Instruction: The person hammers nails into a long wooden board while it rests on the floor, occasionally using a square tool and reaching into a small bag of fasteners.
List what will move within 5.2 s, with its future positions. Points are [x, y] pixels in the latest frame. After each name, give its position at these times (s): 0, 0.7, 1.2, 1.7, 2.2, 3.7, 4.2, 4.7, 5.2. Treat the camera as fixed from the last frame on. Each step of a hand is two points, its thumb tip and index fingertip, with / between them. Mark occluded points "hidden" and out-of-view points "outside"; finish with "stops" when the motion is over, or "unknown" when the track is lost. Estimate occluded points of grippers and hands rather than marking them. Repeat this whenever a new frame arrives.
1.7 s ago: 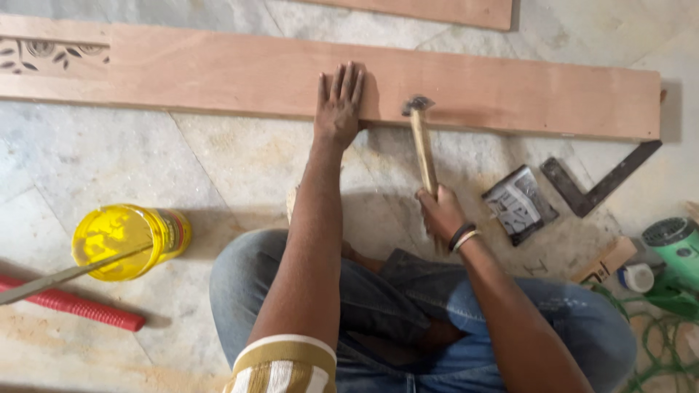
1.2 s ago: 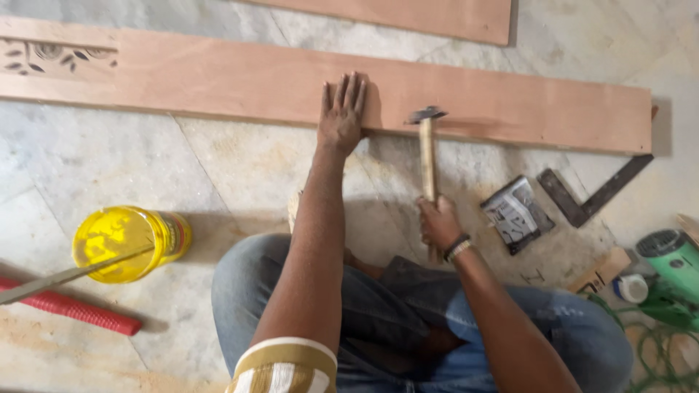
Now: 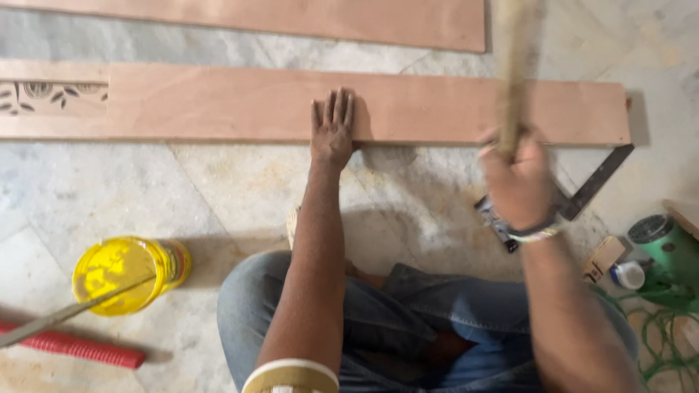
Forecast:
wooden-handled hammer: [516, 66] [460, 180] [421, 207] [468, 203] [495, 206] [506, 206] [423, 248] [388, 241] [388, 241]
long plywood board with leaf print: [213, 104] [231, 112] [255, 128] [288, 137] [332, 147] [332, 130] stops
left hand: [363, 149]/[352, 99] [366, 133]/[338, 102] [323, 114]/[297, 85] [362, 122]/[336, 94] [351, 189]/[340, 118] [251, 184]/[218, 157] [246, 183]/[215, 156] [239, 181]/[205, 153] [242, 175]/[208, 135]
right hand: [491, 159]/[491, 154] [485, 207]/[478, 200] [461, 209]/[456, 214] [500, 192]/[487, 199] [509, 213]/[495, 211] [508, 225]/[504, 214] [438, 266]/[433, 243] [264, 185]/[246, 139] [271, 179]/[267, 137]

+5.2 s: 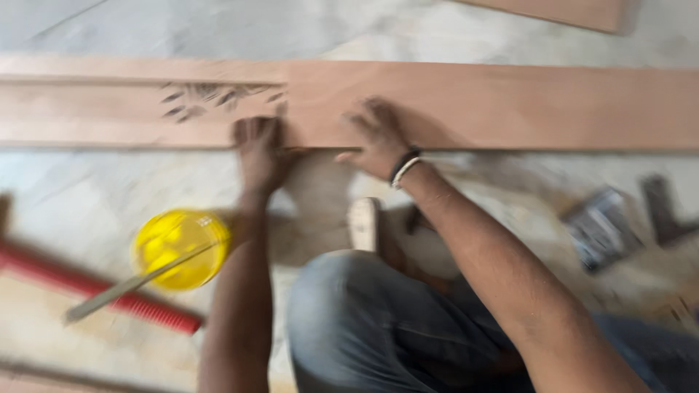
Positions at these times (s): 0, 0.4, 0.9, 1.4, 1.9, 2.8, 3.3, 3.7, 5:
small plastic bag of nails: [600, 229] [592, 210] [592, 207] [595, 206] [600, 211] [593, 211] [524, 194] [519, 198] [517, 198]
left hand: [308, 148]/[277, 102] [305, 144]/[276, 110] [430, 140]/[437, 140] [396, 140]/[394, 128] [406, 139]/[396, 121] [517, 231]/[510, 206] [504, 203]/[505, 199] [496, 214]/[500, 207] [485, 187]/[489, 185]
right hand: [337, 157]/[339, 110] [590, 211]/[585, 211] [569, 197]/[568, 197] [576, 203]/[574, 200] [560, 204]/[579, 205] [590, 215]/[636, 195] [533, 213]/[546, 177] [530, 207]/[542, 181] [531, 211]/[541, 184]

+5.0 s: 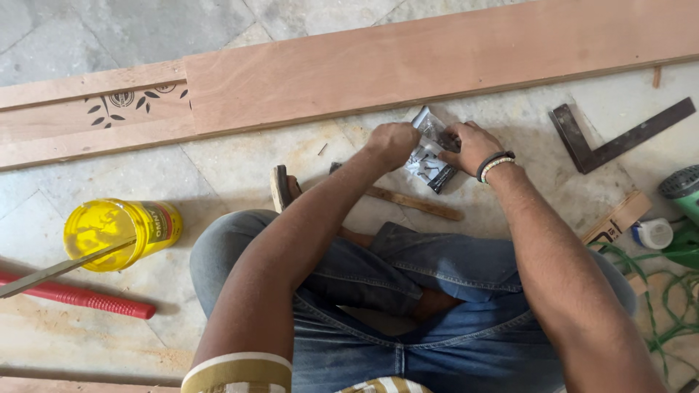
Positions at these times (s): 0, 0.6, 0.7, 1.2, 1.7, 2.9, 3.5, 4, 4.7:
wooden-handled hammer: [395, 198] [383, 204] [380, 205] [310, 156] [229, 137] [274, 132] [284, 152] [277, 139] [266, 139]
left hand: [403, 145]/[407, 142] [307, 91]/[282, 96] [277, 109]/[254, 111] [235, 114]/[220, 119] [240, 119]/[227, 122] [234, 136]/[180, 105] [211, 147]/[176, 121] [223, 141]/[189, 114] [207, 103]/[190, 110]
right hand: [442, 158]/[449, 131] [402, 216]/[416, 197] [398, 224]/[409, 199] [355, 181]/[357, 176] [285, 166]/[293, 161] [319, 161]/[315, 147] [324, 179]/[319, 163] [320, 162]/[322, 154] [308, 169]/[310, 163]

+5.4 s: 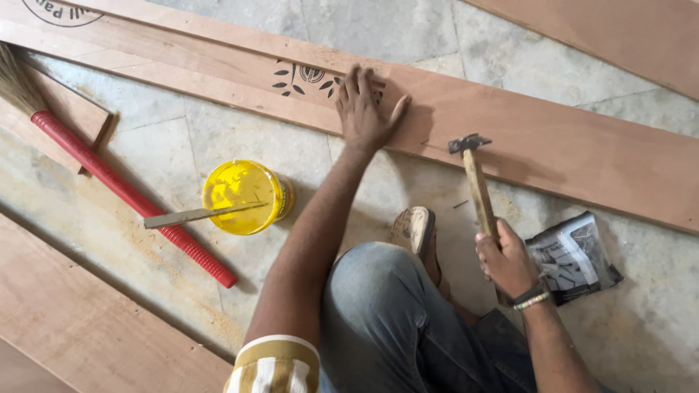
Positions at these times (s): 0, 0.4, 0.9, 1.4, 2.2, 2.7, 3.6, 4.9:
wooden-handled hammer: [483, 210] [475, 207] [473, 205] [457, 199] [415, 204] [462, 196] [586, 206] [455, 182]
left hand: [410, 97]/[367, 63] [416, 120]/[389, 61] [430, 108]/[414, 52] [422, 113]/[401, 67] [424, 111]/[401, 67] [418, 109]/[395, 69] [411, 111]/[392, 67] [416, 110]/[393, 63]
right hand: [475, 232]/[476, 234] [470, 233]/[477, 231] [468, 227]/[466, 222] [481, 222]/[486, 201] [443, 215]/[450, 196] [477, 218]/[463, 234] [519, 225]/[481, 228] [465, 199]/[458, 225]

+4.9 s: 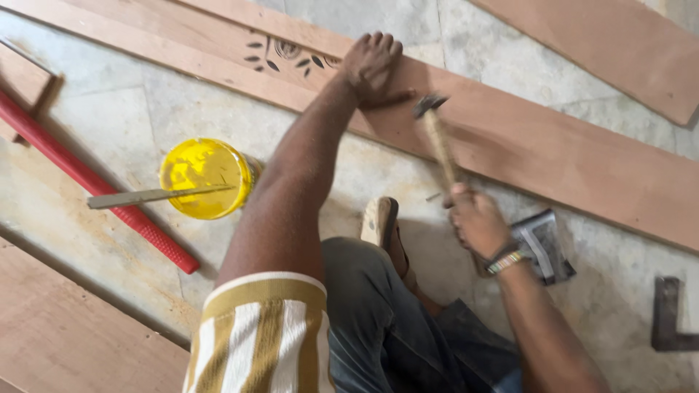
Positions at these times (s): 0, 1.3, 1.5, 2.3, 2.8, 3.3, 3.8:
wooden-handled hammer: [449, 172] [629, 300] [685, 307] [698, 313] [649, 301] [562, 277] [579, 241]
small plastic bag of nails: [541, 248] [541, 248] [541, 248] [503, 249] [498, 238] stops
small metal nail: hidden hidden hidden hidden [494, 222] [490, 155] [501, 154]
left hand: [414, 97]/[394, 47] [423, 131]/[441, 97] [435, 146]/[441, 130] [496, 275]/[483, 267] [489, 233]/[494, 230] [488, 157]/[492, 157] [499, 165]/[498, 157]
right hand: [458, 190]/[448, 215] [634, 324]/[605, 329] [681, 327]/[643, 332] [690, 329]/[652, 334] [634, 322]/[615, 331] [557, 302]/[541, 296] [540, 280]/[535, 258]

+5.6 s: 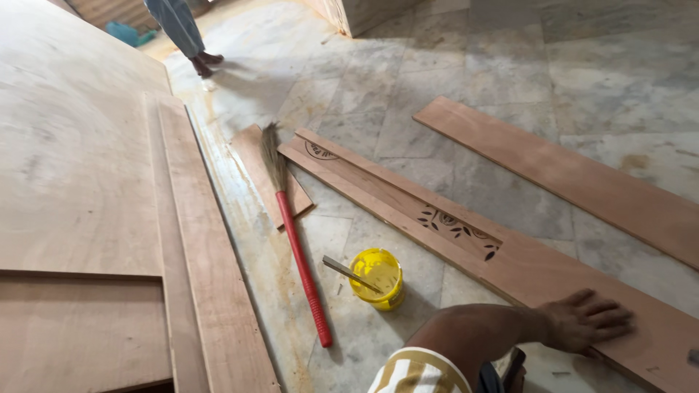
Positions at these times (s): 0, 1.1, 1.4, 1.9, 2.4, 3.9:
left hand: [598, 361]/[630, 331] [586, 327]/[621, 289] [588, 326]/[626, 289] [591, 326]/[628, 292] [593, 329]/[628, 292] outside
right hand: [561, 358]/[561, 365] outside outside outside outside outside

